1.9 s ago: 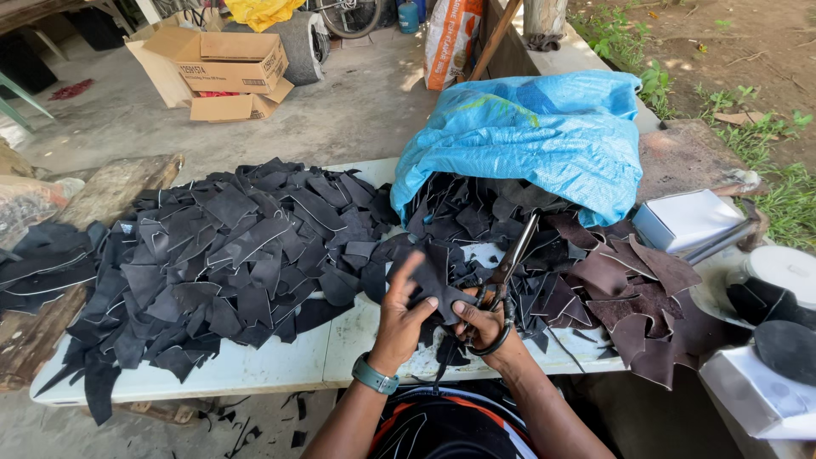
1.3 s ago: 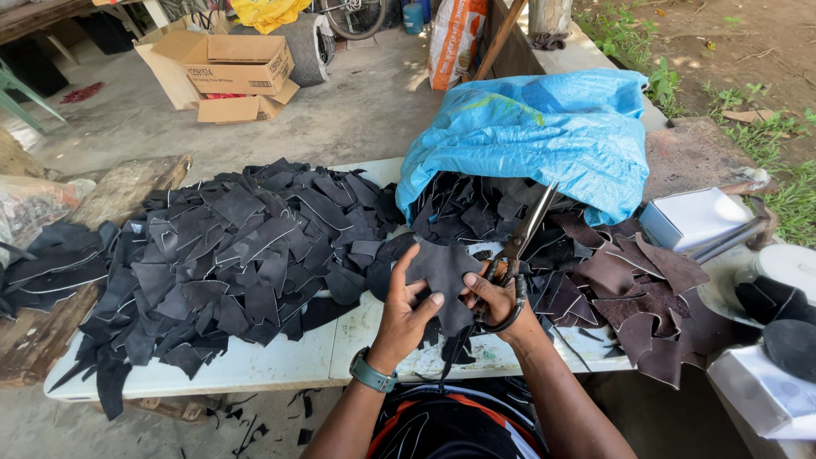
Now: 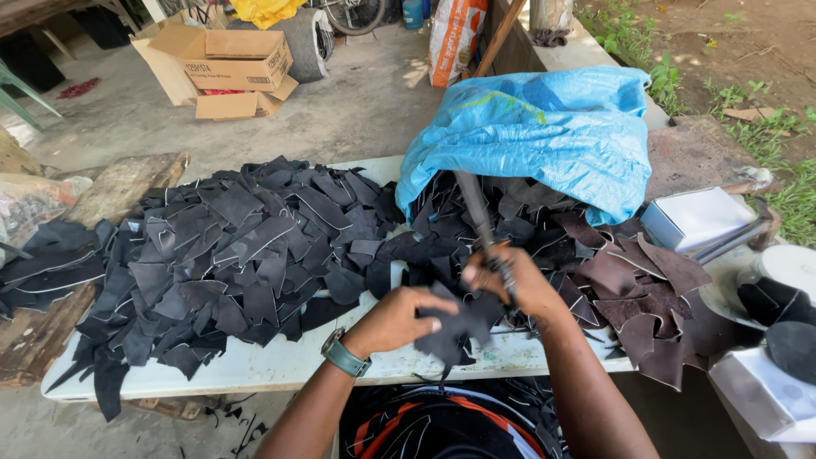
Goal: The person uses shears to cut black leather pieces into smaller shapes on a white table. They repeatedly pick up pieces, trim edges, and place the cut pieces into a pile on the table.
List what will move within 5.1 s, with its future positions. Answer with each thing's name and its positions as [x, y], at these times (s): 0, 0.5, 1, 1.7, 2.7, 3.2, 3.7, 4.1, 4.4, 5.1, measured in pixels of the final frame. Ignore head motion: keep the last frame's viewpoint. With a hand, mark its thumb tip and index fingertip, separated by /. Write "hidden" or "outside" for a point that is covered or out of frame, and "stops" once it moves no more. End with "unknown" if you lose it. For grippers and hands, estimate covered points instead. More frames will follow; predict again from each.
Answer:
large metal shears: [486, 238] [534, 230] [525, 225] [525, 227] [532, 238] [529, 244] [527, 244] [526, 240] [497, 257] [465, 302]
jagged black leather piece: [459, 325] [453, 268] [450, 272] [467, 290] [450, 273] [446, 269] [443, 271] [443, 267] [409, 223] [425, 220]
left hand: [439, 325]/[458, 304] [445, 288]/[448, 246] [434, 255]/[440, 244] [456, 302]/[473, 270] [427, 287]/[440, 251] [428, 289]/[437, 242] [423, 284]/[435, 240] [428, 281]/[432, 239] [417, 249]/[405, 205] [432, 241]/[427, 208]
right hand: [467, 277]/[470, 275] [484, 257]/[484, 254] [479, 259]/[479, 256] [482, 258]/[483, 252] [474, 279]/[477, 263] [470, 281]/[473, 266] [468, 281]/[470, 266] [462, 277]/[465, 262] [473, 290]/[470, 296] [448, 321]/[457, 335]

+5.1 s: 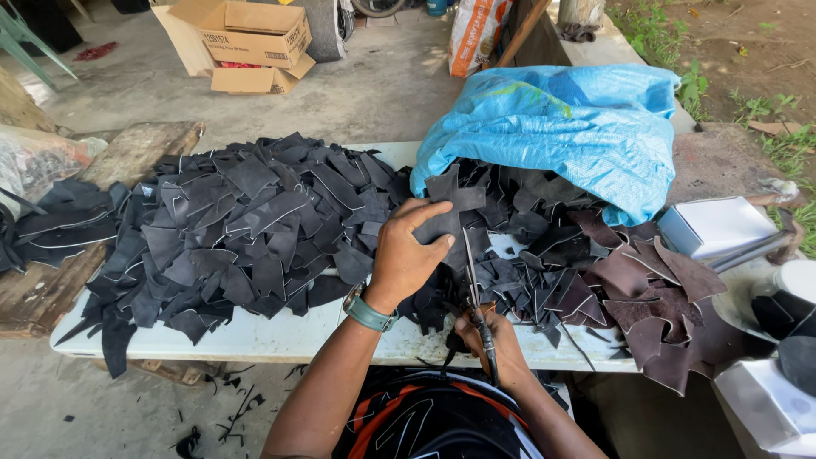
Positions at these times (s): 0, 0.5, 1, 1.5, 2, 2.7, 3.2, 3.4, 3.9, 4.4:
large metal shears: [476, 303] [478, 297] [485, 295] [492, 295] [487, 302] [500, 305] [550, 285] [581, 290] [570, 287] [532, 261]
jagged black leather piece: [446, 217] [453, 225] [464, 248] [470, 261] [441, 241] [442, 256] hidden hidden hidden hidden
small black leather piece: hidden hidden hidden hidden hidden hidden hidden hidden [437, 236] [474, 259]
left hand: [451, 238]/[449, 205] [457, 253]/[456, 221] [468, 262]/[469, 234] [476, 285]/[475, 235] [431, 262]/[450, 234] [451, 266]/[448, 249] [281, 173]/[237, 140] [362, 224]/[352, 216] [436, 232]/[429, 226] [466, 263]/[467, 230]
right hand: [457, 320]/[464, 336] [462, 319]/[461, 325] [465, 314]/[463, 319] [467, 308]/[466, 318] [474, 330]/[475, 335] [479, 324]/[486, 341] [521, 308]/[522, 326] [547, 298]/[546, 317] [535, 297]/[532, 314] [477, 280]/[491, 274]

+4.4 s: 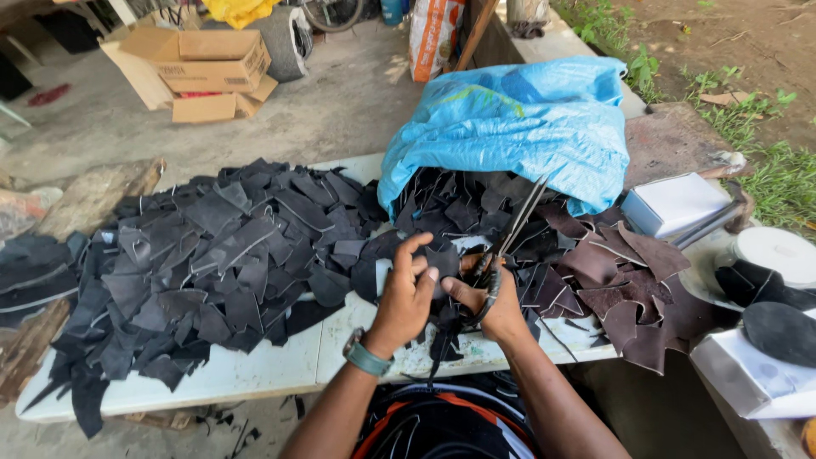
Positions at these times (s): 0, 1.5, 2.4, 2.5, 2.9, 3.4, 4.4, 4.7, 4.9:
large metal shears: [498, 256] [451, 301] [456, 303] [462, 298] [469, 295] [520, 286] [502, 291] [482, 296] [476, 305]
small black leather piece: [440, 263] [408, 231] [417, 261] [428, 274] [417, 271] hidden hidden hidden hidden
left hand: [432, 269]/[428, 235] [424, 255]/[418, 221] [437, 280]/[436, 245] [445, 293]/[443, 257] [429, 284]/[424, 255] [204, 212]/[193, 193] [394, 255]/[390, 236] [406, 249]/[383, 220] [407, 250]/[352, 191]
right hand: [447, 283]/[460, 274] [434, 321]/[439, 324] [443, 324]/[441, 334] [446, 320]/[444, 328] [450, 318]/[453, 334] [494, 299]/[492, 315] [480, 305]/[479, 322] [462, 315]/[460, 329] [457, 319]/[453, 331]

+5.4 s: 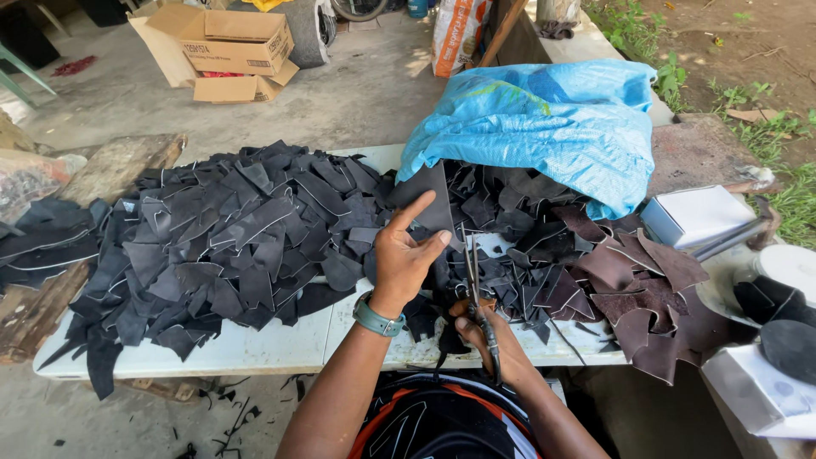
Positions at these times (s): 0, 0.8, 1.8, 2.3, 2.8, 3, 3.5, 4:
large metal shears: [476, 303] [481, 300] [503, 292] [500, 299] [484, 301] [470, 303] [475, 299] [474, 307]
triangular black leather piece: [426, 200] [444, 212] hidden hidden hidden hidden hidden hidden
pointed black leather piece: hidden hidden hidden [416, 226] [425, 213] [435, 209] [445, 211] [447, 235]
left hand: [446, 236]/[431, 197] [464, 244]/[454, 206] [391, 255]/[383, 236] [401, 223]/[401, 218] [429, 235]/[425, 205] [444, 240]/[437, 199] [454, 249]/[451, 207] [457, 254]/[456, 216]
right hand: [457, 320]/[456, 317] [460, 321]/[458, 330] [481, 311]/[479, 326] [477, 315]/[476, 331] [466, 321]/[460, 329] [453, 322]/[452, 318] [461, 326]/[456, 328] [457, 322]/[455, 328]

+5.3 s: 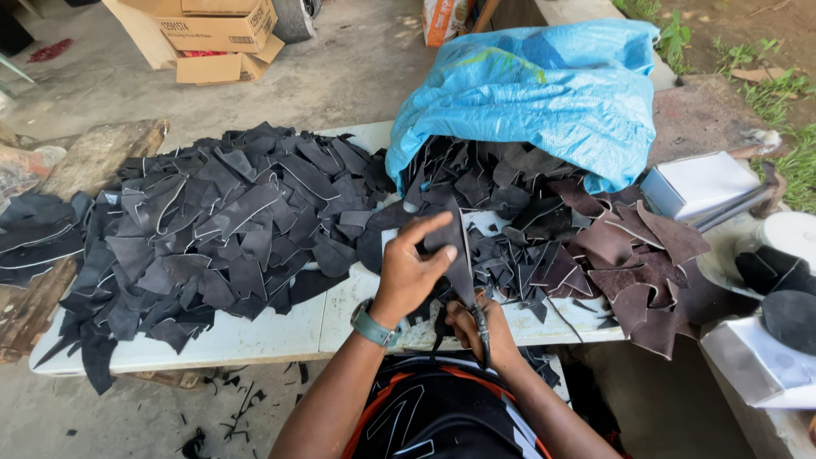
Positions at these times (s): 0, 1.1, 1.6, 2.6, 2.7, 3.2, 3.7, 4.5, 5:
large metal shears: [474, 296] [501, 269] [521, 264] [513, 269] [510, 267] [517, 235] [492, 271] [529, 234] [473, 293]
pointed black leather piece: [450, 249] [260, 200] [200, 187] stops
oblong black leather piece: hidden hidden [417, 247] [444, 207] [443, 219] [459, 220] [431, 199] [432, 251] [422, 225]
left hand: [458, 253]/[456, 218] [296, 203]/[277, 182] [410, 274]/[412, 247] [425, 196]/[419, 173] [428, 205]/[425, 183] [454, 228]/[433, 181] [430, 226]/[425, 181] [438, 262]/[428, 224] [428, 233]/[419, 197]
right hand: [458, 311]/[454, 314] [478, 290]/[474, 305] [494, 282]/[488, 297] [487, 285]/[480, 300] [483, 283]/[476, 296] [470, 252]/[468, 264] [468, 287]/[459, 301] [498, 244]/[493, 262] [450, 310]/[449, 319]

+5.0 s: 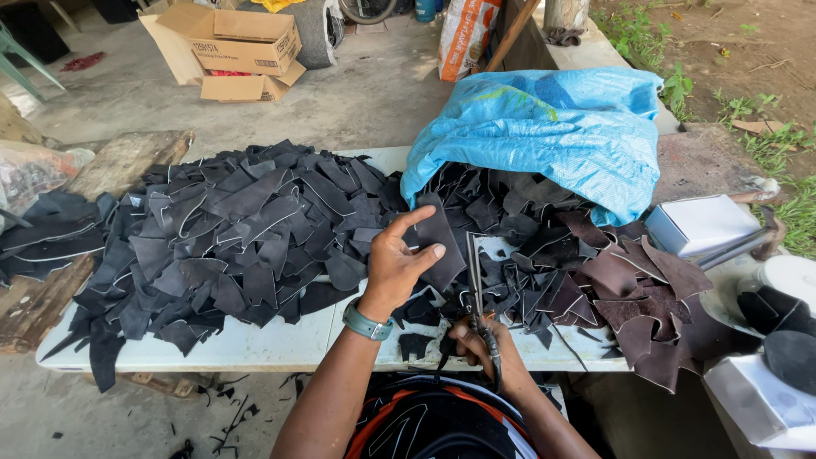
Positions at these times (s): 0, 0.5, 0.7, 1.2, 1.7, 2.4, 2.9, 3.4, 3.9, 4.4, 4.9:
large metal shears: [479, 312] [477, 309] [472, 308] [477, 307] [489, 310] [507, 295] [511, 294] [511, 286] [535, 259] [536, 252] [525, 264]
oblong black leather piece: [437, 242] [448, 243] [447, 244] [465, 272] [474, 293] [380, 225] [254, 196] stops
curved black leather scrap: hidden hidden hidden hidden hidden hidden [396, 271] [426, 264] [472, 270] [470, 284] [450, 273]
left hand: [442, 250]/[435, 215] [457, 249]/[453, 212] [454, 248]/[449, 213] [469, 278]/[467, 239] [479, 304]/[481, 262] [389, 234]/[379, 208] [406, 273]/[393, 265] [419, 279]/[408, 272] [458, 297]/[451, 281] [462, 320]/[466, 284] [435, 284]/[413, 246]
right hand: [457, 327]/[454, 337] [455, 327]/[457, 339] [459, 333]/[456, 339] [461, 328]/[459, 337] [466, 328]/[470, 338] [483, 314]/[482, 329] [486, 313]/[485, 328] [471, 307]/[476, 313] [488, 282]/[488, 278] [489, 279]/[492, 270] [476, 293]/[485, 285]

